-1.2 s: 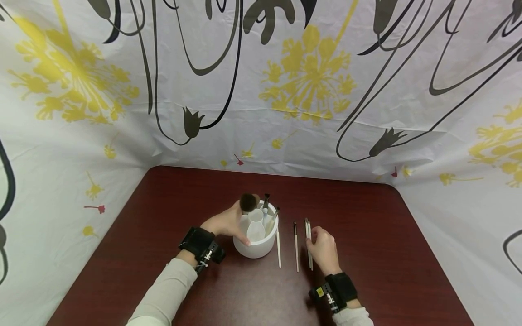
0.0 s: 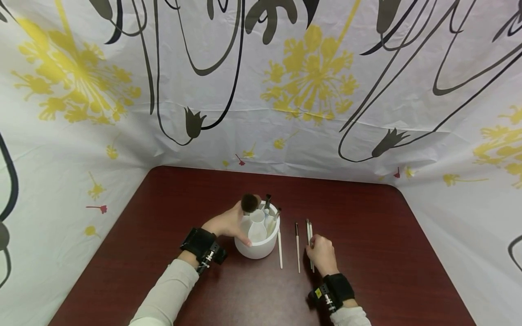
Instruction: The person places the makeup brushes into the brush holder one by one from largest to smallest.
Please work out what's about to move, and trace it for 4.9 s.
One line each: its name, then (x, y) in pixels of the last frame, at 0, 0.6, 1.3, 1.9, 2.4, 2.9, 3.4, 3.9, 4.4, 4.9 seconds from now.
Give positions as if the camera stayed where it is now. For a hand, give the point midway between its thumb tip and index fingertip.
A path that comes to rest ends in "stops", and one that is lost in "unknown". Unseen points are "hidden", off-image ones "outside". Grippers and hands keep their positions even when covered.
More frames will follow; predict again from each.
white makeup brush with brown bristles: (310, 244) (308, 244) (308, 243) (308, 239) (306, 231) (305, 224) (303, 221) (301, 218) (300, 214) (296, 211)
white makeup brush with tiny tip: (312, 247) (312, 248) (317, 259) stops
right hand: (312, 247) (314, 249) (312, 249) (313, 246) (311, 239) (309, 232) (308, 229) (305, 225) (303, 222) (298, 219)

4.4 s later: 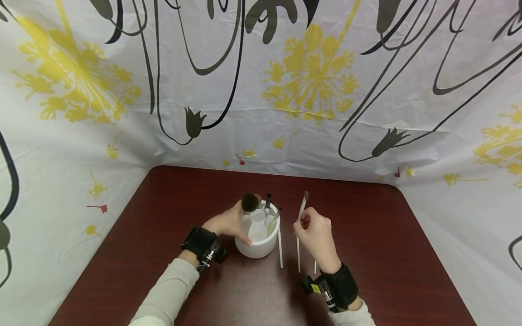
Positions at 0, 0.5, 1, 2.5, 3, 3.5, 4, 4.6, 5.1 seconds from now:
white makeup brush with brown bristles: (300, 214) (295, 211) (291, 209) (277, 215) (278, 217) (278, 219) (279, 220) (273, 222) (271, 210)
right hand: (303, 222) (299, 219) (292, 217) (282, 218) (281, 220) (281, 222) (281, 223) (283, 223) (301, 226)

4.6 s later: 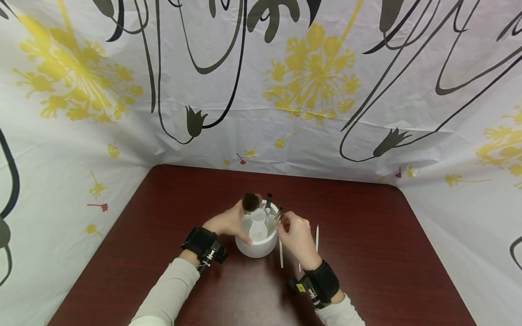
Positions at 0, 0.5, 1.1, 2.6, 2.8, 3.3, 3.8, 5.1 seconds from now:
white makeup brush with brown bristles: (275, 223) (273, 209) stops
thin makeup brush with black tip: (299, 266) (299, 266) (299, 266) (303, 244) (301, 244) (301, 244) (301, 245) (303, 236)
right hand: (284, 223) (302, 226) (310, 234) (301, 244) (301, 244) (302, 245) (302, 246) (304, 236)

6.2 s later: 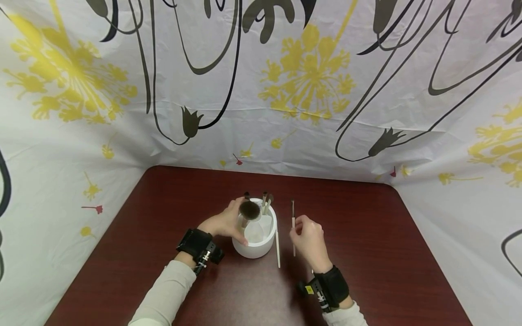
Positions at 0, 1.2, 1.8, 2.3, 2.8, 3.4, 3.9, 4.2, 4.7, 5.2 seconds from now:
thin makeup brush with black tip: (294, 227) (287, 218) (283, 215) (279, 217) (278, 218) (275, 220) stops
right hand: (297, 227) (291, 219) (286, 216) (284, 218) (281, 219) (279, 221) (278, 221) (278, 219) (286, 215) (300, 216)

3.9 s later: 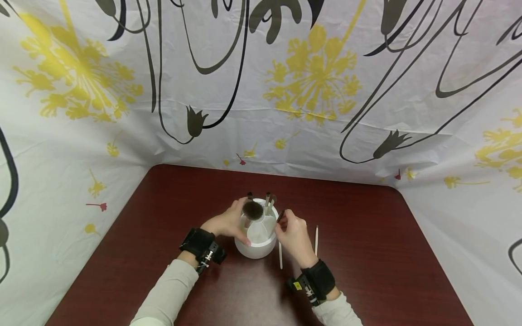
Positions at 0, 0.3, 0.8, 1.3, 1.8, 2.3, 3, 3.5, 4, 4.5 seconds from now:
right hand: (281, 222) (282, 220) (290, 216) (304, 217) (319, 221) (324, 225) (325, 235) (322, 242) (321, 244) (320, 246)

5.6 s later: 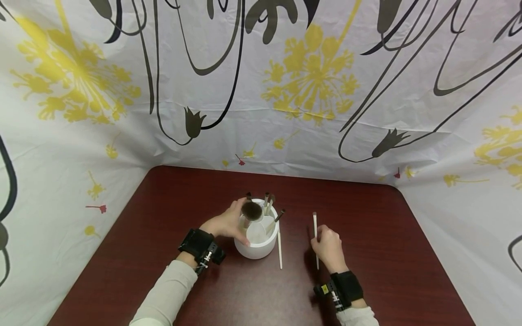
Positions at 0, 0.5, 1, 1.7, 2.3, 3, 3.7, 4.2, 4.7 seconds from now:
white makeup brush with tiny tip: (316, 240) (315, 232) (314, 231) (312, 227) (304, 222) (290, 219) (278, 219) (276, 223) (275, 224)
right hand: (320, 236) (318, 230) (318, 228) (317, 225) (308, 220) (295, 219) (284, 219) (282, 224) (279, 227)

